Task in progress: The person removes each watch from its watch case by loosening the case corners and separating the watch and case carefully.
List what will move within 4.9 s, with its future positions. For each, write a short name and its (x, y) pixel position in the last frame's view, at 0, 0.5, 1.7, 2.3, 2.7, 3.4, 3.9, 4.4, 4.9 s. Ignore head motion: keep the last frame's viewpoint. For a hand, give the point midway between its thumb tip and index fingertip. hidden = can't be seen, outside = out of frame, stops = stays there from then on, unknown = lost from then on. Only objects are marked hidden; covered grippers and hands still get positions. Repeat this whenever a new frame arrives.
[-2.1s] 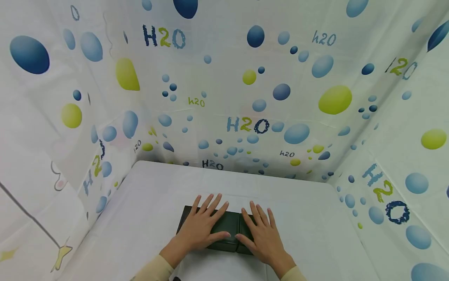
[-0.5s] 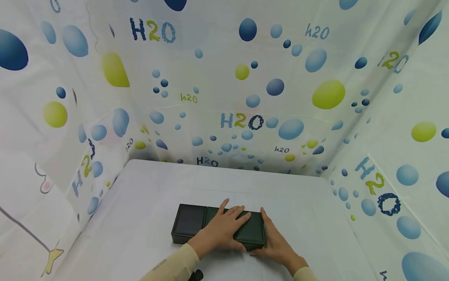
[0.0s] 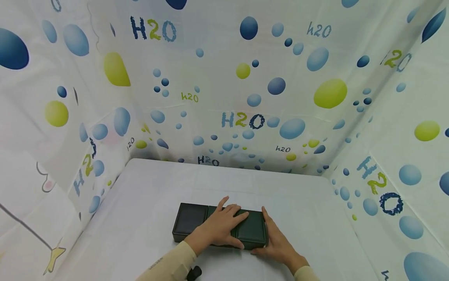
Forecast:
green watch case: (251, 230) (251, 229) (253, 228) (253, 228) (252, 223) (251, 225) (254, 216) stops
left hand: (241, 229) (241, 226) (241, 217) (242, 210) (243, 194) (241, 196) (238, 219) (237, 231) (237, 232)

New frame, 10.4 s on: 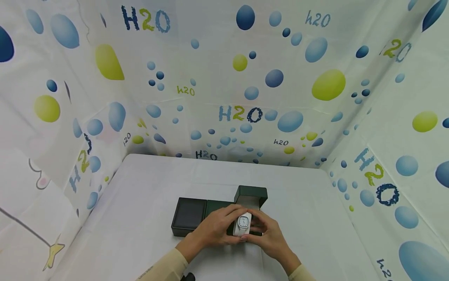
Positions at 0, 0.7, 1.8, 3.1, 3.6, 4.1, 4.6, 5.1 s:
silver wristwatch: (243, 222) (242, 224) (242, 224) (242, 212) (246, 226) (249, 255) (248, 250) (245, 255)
white watch cushion: (246, 223) (246, 225) (248, 226) (257, 211) (257, 211) (253, 214) (256, 218) (255, 220)
left hand: (241, 224) (241, 226) (242, 227) (242, 214) (245, 229) (244, 256) (242, 251) (241, 255)
right hand: (238, 223) (238, 225) (239, 226) (250, 210) (250, 210) (247, 213) (249, 217) (248, 219)

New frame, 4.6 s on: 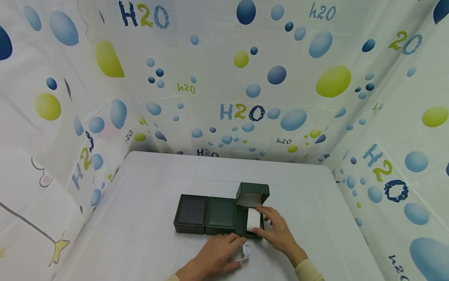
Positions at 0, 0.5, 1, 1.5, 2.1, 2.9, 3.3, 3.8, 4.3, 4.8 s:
left hand: (239, 252) (238, 256) (237, 236) (229, 215) (229, 215) (229, 215) (236, 206) (239, 191) (240, 186) (243, 192)
right hand: (247, 218) (247, 220) (246, 219) (245, 220) (245, 220) (258, 210) (269, 192) (263, 187) (262, 187) (262, 192)

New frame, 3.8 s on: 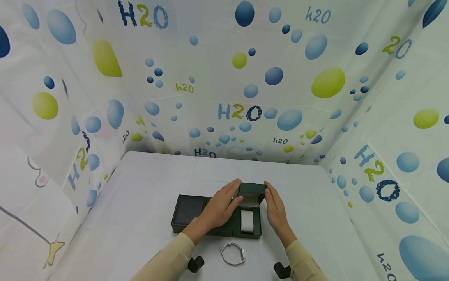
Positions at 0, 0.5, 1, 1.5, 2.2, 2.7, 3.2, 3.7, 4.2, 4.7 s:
green watch case: (248, 211) (249, 211) (249, 212) (249, 215) (248, 215) (248, 215) (247, 215) (246, 215) (263, 216) (295, 214)
left hand: (236, 190) (237, 185) (239, 190) (239, 201) (236, 211) (235, 225) (232, 221) (227, 217) stops
right hand: (260, 186) (258, 186) (258, 191) (258, 201) (258, 211) (252, 219) (236, 219) (227, 216) (247, 214) (281, 211)

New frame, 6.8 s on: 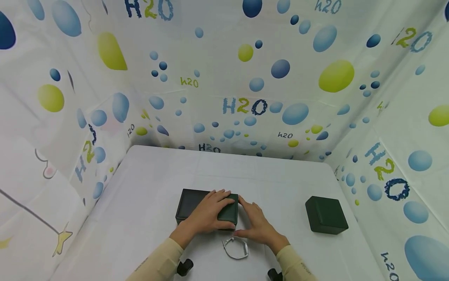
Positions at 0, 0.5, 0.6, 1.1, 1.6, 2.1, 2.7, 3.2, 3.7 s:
green watch case: (224, 212) (225, 212) (226, 212) (234, 213) (234, 214) (233, 215) (233, 213) (234, 209) (234, 208)
left hand: (229, 212) (232, 212) (233, 212) (242, 214) (243, 210) (245, 204) (243, 195) (241, 185) (239, 193)
right hand: (230, 213) (228, 210) (229, 210) (236, 212) stops

